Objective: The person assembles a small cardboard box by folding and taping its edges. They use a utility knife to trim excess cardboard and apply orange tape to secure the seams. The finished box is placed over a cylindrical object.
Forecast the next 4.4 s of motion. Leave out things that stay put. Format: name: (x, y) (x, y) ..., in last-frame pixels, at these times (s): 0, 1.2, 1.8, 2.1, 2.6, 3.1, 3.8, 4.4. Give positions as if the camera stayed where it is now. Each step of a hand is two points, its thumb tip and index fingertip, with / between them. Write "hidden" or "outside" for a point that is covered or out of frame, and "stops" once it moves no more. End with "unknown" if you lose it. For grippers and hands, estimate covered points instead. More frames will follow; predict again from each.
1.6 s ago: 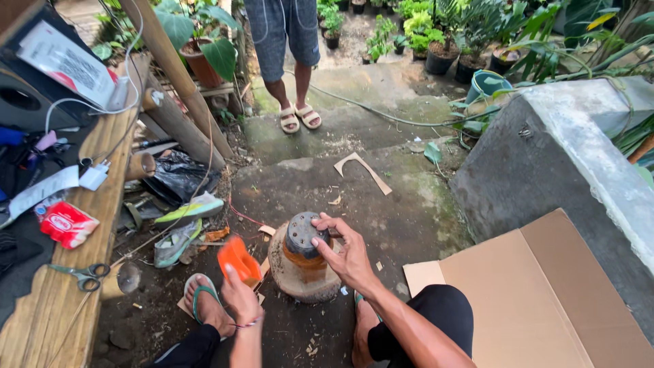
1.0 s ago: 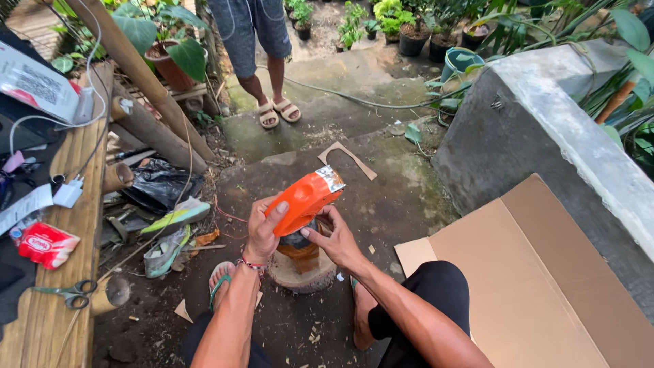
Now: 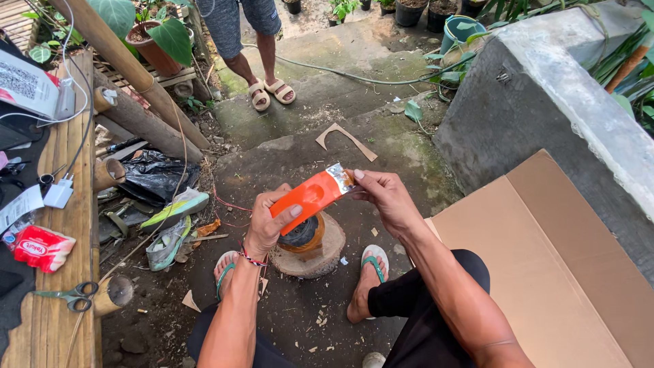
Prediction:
left hand: (298, 209)/(302, 209) (275, 206)/(288, 199) (282, 213)/(289, 213) (282, 212)/(289, 212) (287, 212)/(292, 216) (287, 210)/(292, 211) (289, 199)/(292, 205) (290, 198)/(295, 204)
right hand: (360, 173)/(346, 175) (363, 223)/(361, 226) (321, 243)/(328, 241) (329, 254)/(324, 242) (315, 264)/(320, 236) (316, 269)/(319, 232) (369, 171)/(364, 170) (296, 241)/(294, 229)

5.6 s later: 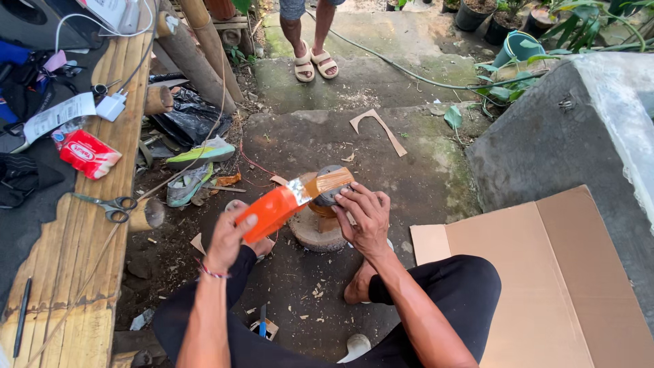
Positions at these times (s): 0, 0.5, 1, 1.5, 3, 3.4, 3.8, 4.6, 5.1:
orange tape dispenser: (271, 210) (300, 216) (300, 224) (290, 241) (303, 236) (304, 246) (312, 242) (310, 216) (309, 222)
plant pot with taped cardboard sleeve: (332, 191) (325, 194) (348, 180) (356, 187) (355, 192) (353, 189) (349, 188) (349, 201) (360, 255)
left hand: (255, 218)/(263, 218) (291, 224)/(304, 221) (294, 229)/(296, 234) (288, 244)/(284, 246) (304, 241)/(297, 248) (304, 253)/(299, 259) (314, 237)/(303, 251) (323, 244)/(308, 219) (370, 293)/(377, 257)
right hand: (336, 206)/(339, 196) (326, 207)/(308, 181) (331, 225)/(315, 200) (336, 229)/(322, 208) (320, 224)/(350, 204) (323, 220)/(346, 204) (322, 220)/(345, 203) (351, 243)/(359, 236) (387, 262)/(378, 278)

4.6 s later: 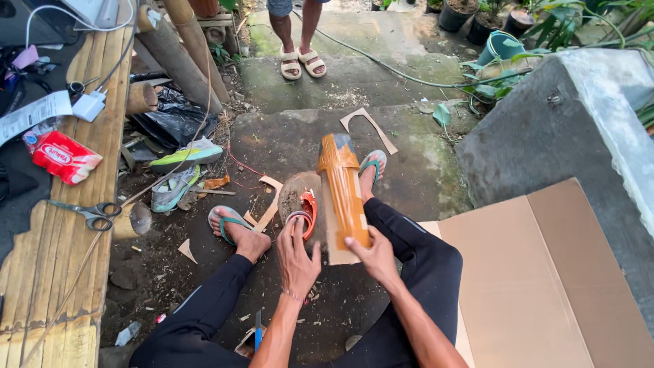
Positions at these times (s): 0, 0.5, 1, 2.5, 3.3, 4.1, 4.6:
plant pot with taped cardboard sleeve: (342, 199) (357, 255) (343, 219) (363, 220) (367, 222) (374, 225) (376, 226)
left hand: (318, 244)/(302, 220) (368, 292)/(375, 255) (352, 235)/(338, 195) (359, 247)/(346, 212) (360, 233)/(353, 195) (379, 198)/(380, 195) (380, 200)/(381, 196)
right hand: (347, 243)/(354, 235) (383, 261)/(374, 277) (371, 211)/(343, 200) (402, 221)/(364, 197) (398, 213)/(361, 197) (396, 220)/(363, 196) (398, 222)/(366, 197)

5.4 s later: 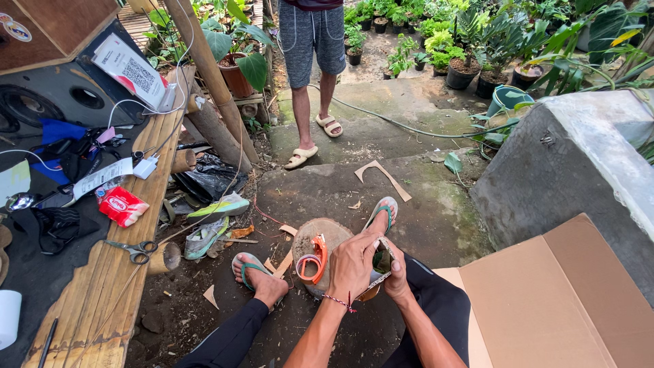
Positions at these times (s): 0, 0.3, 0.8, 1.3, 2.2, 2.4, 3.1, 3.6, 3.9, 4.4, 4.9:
plant pot with taped cardboard sleeve: (377, 266) (376, 267) (378, 267) (379, 268) (380, 268) (380, 270) (374, 313) (361, 334) (341, 324) (263, 309) (259, 308)
left hand: (374, 240)/(378, 235) (374, 242)/(377, 235) (377, 243)/(379, 238) (379, 246)/(382, 240) (380, 246)/(382, 242) (380, 247)/(382, 242) (322, 310)/(333, 317) (338, 308)/(364, 311) (298, 284)/(323, 277) (205, 316)/(202, 286) (266, 333)/(233, 306)
right hand: (396, 262)/(371, 238) (395, 263)/(371, 239) (398, 266)/(373, 241) (400, 268)/(374, 244) (400, 270)/(374, 243) (400, 271)/(373, 243) (400, 330)/(375, 293) outside outside/(390, 337) (571, 335)/(610, 248) (338, 356)/(336, 327)

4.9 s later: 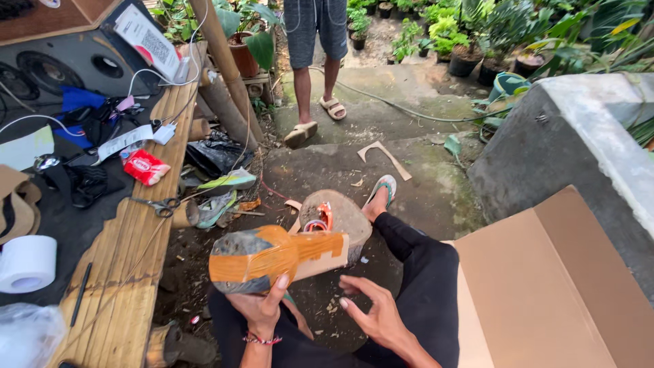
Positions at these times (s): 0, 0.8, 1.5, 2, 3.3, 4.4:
orange tape dispenser: (320, 220) hidden hidden (319, 226) (308, 204) (314, 218)
plant pot with taped cardboard sleeve: (274, 258) (340, 202) (351, 205) (373, 200) (352, 206) (334, 205)
left hand: (281, 278)/(251, 256) (357, 217)/(319, 179) (345, 213)/(330, 180) (321, 250)/(315, 229) (318, 226)/(311, 218) (343, 229)/(330, 212)
right hand: (343, 302)/(342, 279) (347, 218)/(358, 173) (347, 209)/(358, 180) (378, 194)/(397, 167) (352, 190)/(361, 168) (323, 201)/(336, 176)

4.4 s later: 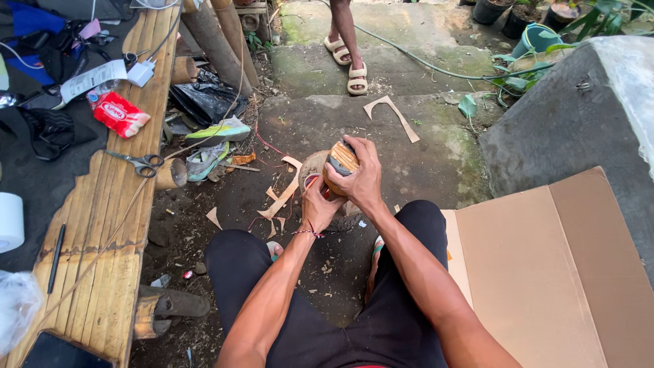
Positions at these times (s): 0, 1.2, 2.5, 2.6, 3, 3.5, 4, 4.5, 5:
plant pot with taped cardboard sleeve: (340, 170) (357, 178) (340, 183) (339, 183) (347, 175) (390, 196) (368, 198) (376, 154) (376, 172)
left hand: (348, 196)/(335, 175) (363, 201)/(342, 167) (345, 213)/(339, 185) (346, 211)/(337, 182) (346, 207)/(339, 181) (356, 213)/(360, 180) (347, 193)/(371, 180) (370, 225)/(354, 162) (346, 208)/(344, 170)
right hand: (330, 166)/(347, 137) (406, 179)/(375, 160) (377, 185)/(352, 164) (374, 178)/(349, 168) (392, 160)/(368, 144) (409, 191)/(416, 167) (381, 250)/(390, 198) (369, 218)/(383, 162) (366, 175)/(398, 135)

